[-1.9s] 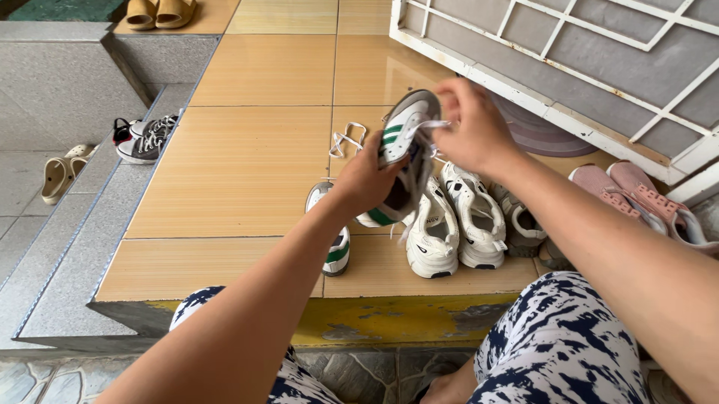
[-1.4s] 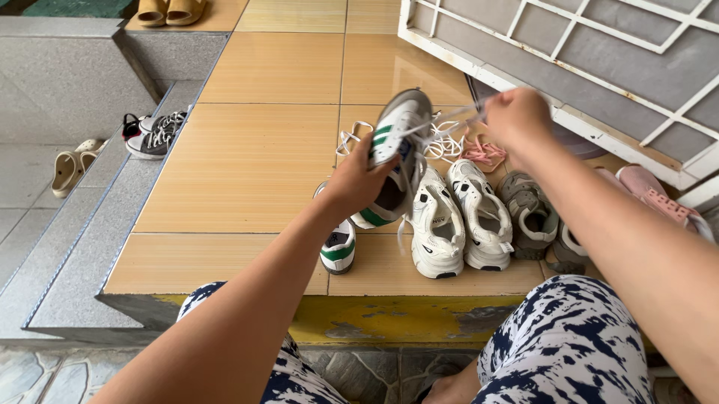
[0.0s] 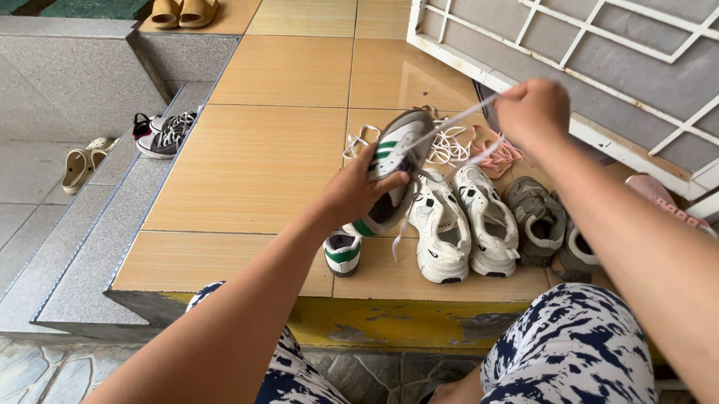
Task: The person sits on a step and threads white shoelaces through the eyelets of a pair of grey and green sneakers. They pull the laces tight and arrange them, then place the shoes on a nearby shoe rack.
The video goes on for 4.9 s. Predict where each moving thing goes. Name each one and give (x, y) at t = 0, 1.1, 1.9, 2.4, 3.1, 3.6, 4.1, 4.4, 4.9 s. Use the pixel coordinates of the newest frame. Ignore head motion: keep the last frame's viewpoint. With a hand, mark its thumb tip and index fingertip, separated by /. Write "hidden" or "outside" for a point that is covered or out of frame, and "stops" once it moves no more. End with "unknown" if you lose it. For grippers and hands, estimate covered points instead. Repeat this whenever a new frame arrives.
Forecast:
white sneaker with green stripes and grey toe: (395, 168) (369, 146) (374, 134) (405, 128) (406, 160) (395, 171) (396, 162) (380, 172) (394, 165)
white shoelace: (461, 117) (397, 150) (408, 206) (413, 114) (416, 133) (430, 131) (403, 171) (427, 142) (402, 160)
left hand: (410, 180)/(374, 142) (378, 143)/(330, 123) (377, 122)/(386, 129) (408, 122)/(392, 118) (413, 164)/(386, 145) (401, 175)/(372, 147) (393, 161)/(368, 144) (387, 175)/(356, 153) (398, 167)/(367, 150)
right hand: (501, 102)/(503, 105) (457, 170)/(455, 170) (400, 159)/(391, 176) (428, 117)/(434, 115) (444, 120)/(453, 116) (475, 102)/(479, 107) (423, 156)/(425, 171) (510, 118)/(507, 128) (418, 173)/(425, 170)

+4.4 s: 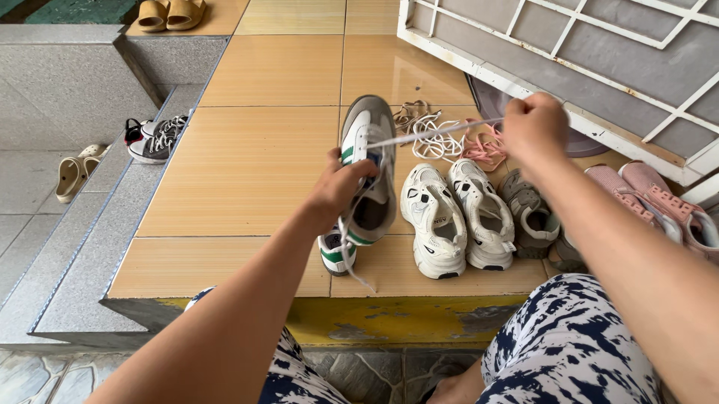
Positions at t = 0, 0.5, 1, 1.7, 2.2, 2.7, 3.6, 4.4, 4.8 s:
white sneaker with green stripes and grey toe: (368, 168) (382, 162) (391, 171) (402, 171) (416, 176) (409, 185) (390, 170) (384, 182) (349, 186)
white shoelace: (416, 136) (390, 156) (373, 98) (396, 154) (415, 154) (407, 157) (386, 134) (374, 147) (365, 132)
left hand: (375, 172)/(343, 150) (386, 164)/(354, 147) (401, 165)/(384, 161) (411, 167)/(391, 167) (406, 160)/(399, 167) (412, 172)/(386, 171) (383, 150)/(367, 145) (388, 161)/(359, 139) (346, 169)/(324, 161)
right hand: (499, 108)/(496, 118) (407, 168)/(414, 164) (366, 31)/(347, 27) (417, 164)/(432, 170) (433, 161)/(444, 163) (430, 189)/(441, 164) (427, 120)/(427, 106) (388, 138)/(391, 160) (377, 97)/(381, 120)

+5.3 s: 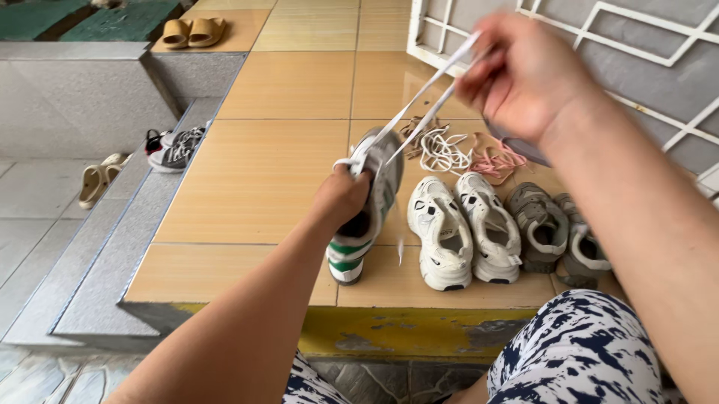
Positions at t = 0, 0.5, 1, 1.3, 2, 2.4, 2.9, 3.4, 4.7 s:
white sneaker with green stripes and grey toe: (368, 196) (332, 235) (375, 197) (398, 205) (395, 191) (399, 193) (387, 193) (356, 182) (353, 176)
white shoelace: (410, 112) (420, 132) (377, 152) (396, 154) (398, 152) (406, 161) (421, 176) (404, 182) (404, 217)
left hand: (365, 174)/(347, 173) (332, 205)/(324, 209) (375, 180)/(368, 179) (401, 180)/(377, 169) (390, 162)/(374, 158) (396, 174)/(384, 166) (378, 162)/(364, 163) (344, 166)/(334, 164) (347, 156)/(326, 154)
right hand: (490, 24)/(503, 40) outside (419, 166)/(419, 163) (411, 177)/(412, 176) (399, 160)/(400, 173) (415, 175)/(399, 181) (439, 197)/(415, 194) (453, 220)/(431, 215) (462, 246)/(451, 235)

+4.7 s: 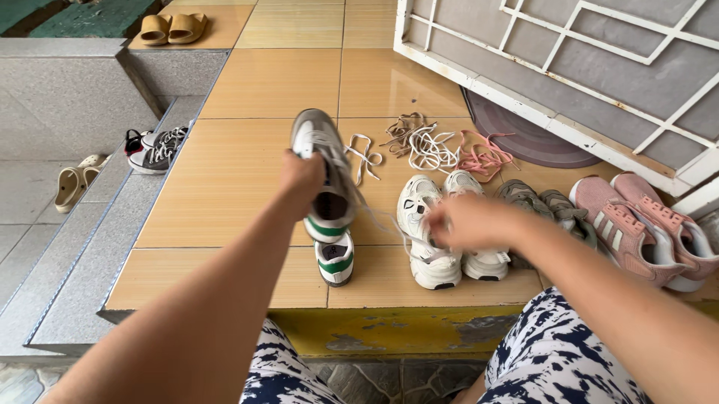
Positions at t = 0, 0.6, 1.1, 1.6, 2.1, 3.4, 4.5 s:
white sneaker with green stripes and grey toe: (325, 175) (387, 180) (356, 173) (318, 139) (378, 144) (384, 190) (547, 153)
white shoelace: (376, 215) (406, 207) (384, 251) (421, 257) (402, 234) (409, 244) (503, 224)
left hand: (317, 155)/(296, 154) (390, 175)/(357, 139) (351, 167)/(326, 143) (313, 131)/(286, 122) (378, 130)/(365, 119) (384, 183)/(353, 162) (569, 133)/(516, 133)
right hand: (434, 241)/(424, 231) (399, 165)/(405, 167) (402, 269)/(412, 267) (487, 294)/(488, 302) (410, 120)/(411, 113) (394, 182)/(395, 191) (578, 148)/(585, 152)

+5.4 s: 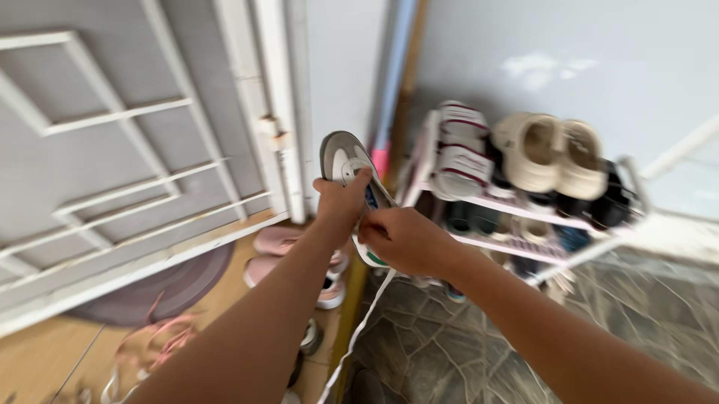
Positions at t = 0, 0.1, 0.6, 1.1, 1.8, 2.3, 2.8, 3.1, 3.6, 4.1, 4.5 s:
white sneaker with green stripes and grey toe: (359, 196) (384, 189) (563, 166) (715, 126) (659, 132) stops
white shoelace: (365, 316) (386, 314) (527, 282) (599, 241) (626, 168) (624, 186) (698, 107) (716, 117) (682, 91) (641, 87) (694, 72)
left hand: (368, 168)/(328, 184) (392, 160)/(349, 174) (532, 150)/(484, 155) (640, 153)/(626, 161) (616, 145)/(591, 152) (596, 128)/(592, 122) (640, 148)/(651, 157) (559, 112)/(564, 125) outside (545, 58)/(544, 68) (707, 110)/(656, 77)
right hand: (366, 236)/(365, 239) (396, 237)/(396, 237) (585, 167)/(573, 170) (652, 167)/(647, 175) (628, 164)/(628, 177) (643, 172)/(642, 175) outside outside (657, 100)/(629, 109) outside/(704, 112) outside/(713, 51)

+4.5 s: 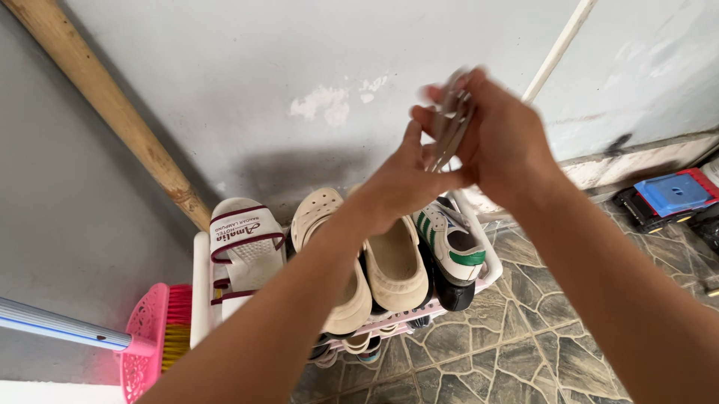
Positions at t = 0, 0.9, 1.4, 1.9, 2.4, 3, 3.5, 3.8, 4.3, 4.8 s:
white shoelace: (449, 126) (441, 199) (472, 223) (475, 200) (476, 221) (489, 206) (455, 222) (450, 235) (463, 241) (463, 241)
left hand: (480, 180)/(424, 120) (435, 215)/(432, 196) (483, 245)/(499, 232) (485, 210)/(484, 216) (442, 235)/(451, 229) (450, 255)/(446, 242) (430, 226)/(450, 226) (435, 231)/(452, 228) (382, 206)/(395, 201) (321, 231)/(324, 213)
right hand: (491, 84)/(455, 104) (443, 193)/(409, 191) (469, 209)/(460, 214) (490, 187)/(454, 204) (495, 239)/(482, 244) (491, 216)/(490, 209) (446, 248)/(443, 242) (431, 260)/(439, 274) (450, 233)/(446, 229) (409, 250)/(401, 248)

